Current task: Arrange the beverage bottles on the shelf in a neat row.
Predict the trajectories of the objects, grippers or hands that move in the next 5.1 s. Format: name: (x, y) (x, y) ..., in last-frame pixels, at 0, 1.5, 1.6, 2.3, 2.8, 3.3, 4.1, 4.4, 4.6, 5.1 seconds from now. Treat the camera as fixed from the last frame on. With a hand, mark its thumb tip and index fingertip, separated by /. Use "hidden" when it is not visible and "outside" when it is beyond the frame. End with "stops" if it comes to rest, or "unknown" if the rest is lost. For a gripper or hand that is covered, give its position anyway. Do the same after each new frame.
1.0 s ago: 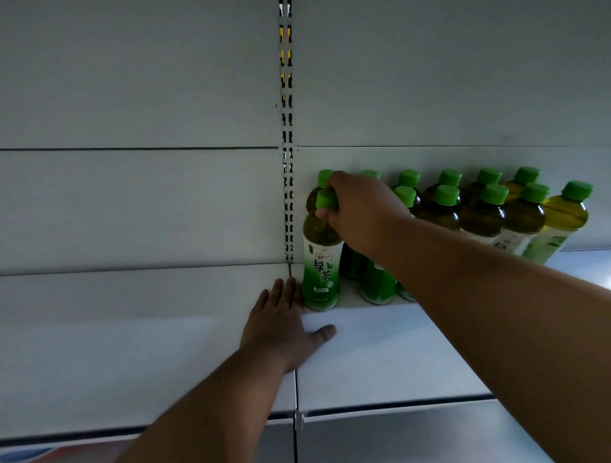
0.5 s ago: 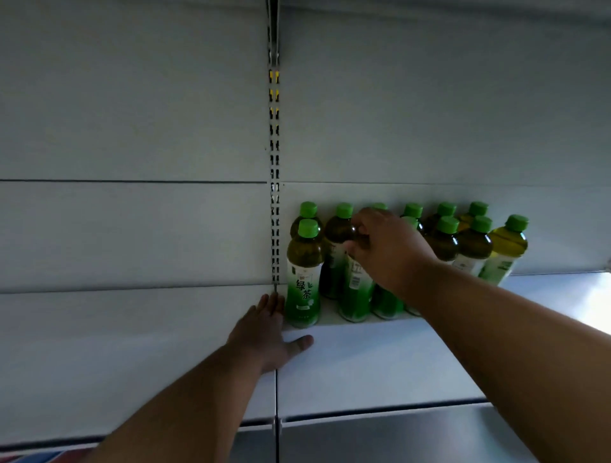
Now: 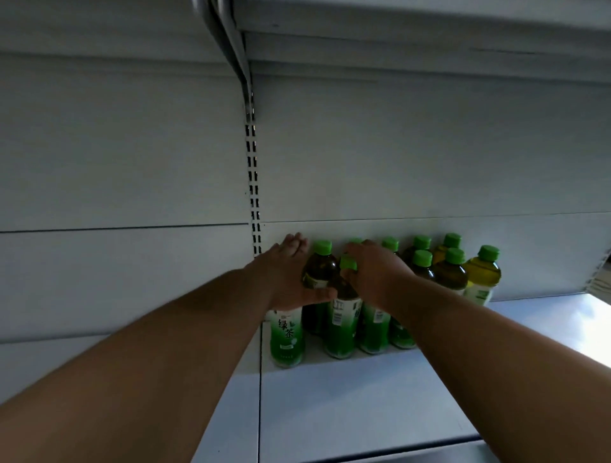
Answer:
green tea bottle with green cap: (343, 313) (330, 321) stops
green tea bottle with green cap: (376, 314) (375, 309) (369, 310) (358, 321) stops
green tea bottle with green cap: (447, 283) (447, 283) (447, 283) (447, 283) (447, 283) (447, 283) (446, 297) (444, 300) (439, 290) (439, 290)
yellowish tea bottle with green cap: (479, 283) (479, 283) (479, 283) (479, 283) (479, 283) (479, 283) (479, 283) (479, 283) (479, 283) (480, 295)
left hand: (336, 288)/(308, 233) (358, 255)/(339, 232) (357, 255)/(339, 234) (381, 249)/(366, 226) (385, 250)/(369, 230) (389, 251)/(370, 229) (429, 255)/(402, 225) (431, 256)/(402, 227) (452, 242)/(425, 220) (463, 248)/(434, 228)
right hand: (344, 268)/(344, 247) (378, 270)/(376, 250) (374, 270)/(372, 251) (418, 257)/(413, 237) (412, 263)/(409, 252) (404, 262)/(411, 250) (441, 255)/(435, 245) (436, 261)/(431, 244) (473, 239)/(475, 227) (474, 257)/(475, 249)

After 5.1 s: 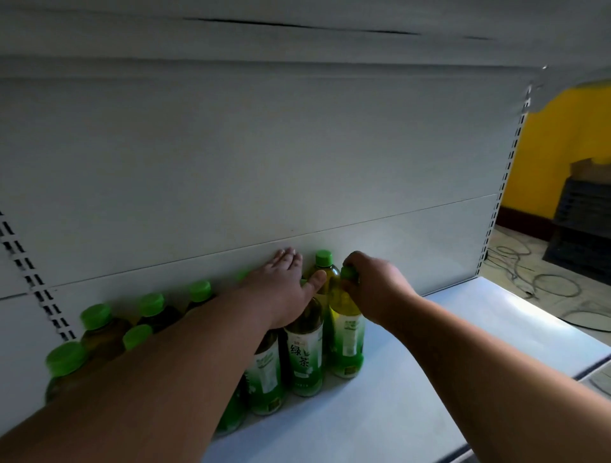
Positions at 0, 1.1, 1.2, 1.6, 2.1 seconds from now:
green tea bottle with green cap: (88, 401) (88, 401) (88, 401) (94, 418) (107, 414)
yellowish tea bottle with green cap: (347, 327) (339, 311) stops
left hand: (322, 273)/(299, 248) outside/(2, 377) outside/(8, 403) outside/(82, 431) outside/(108, 425)
right hand: (342, 277)/(346, 265) (106, 383)/(129, 334) (66, 393)/(92, 344) (36, 388)/(65, 329) (67, 370)/(74, 331)

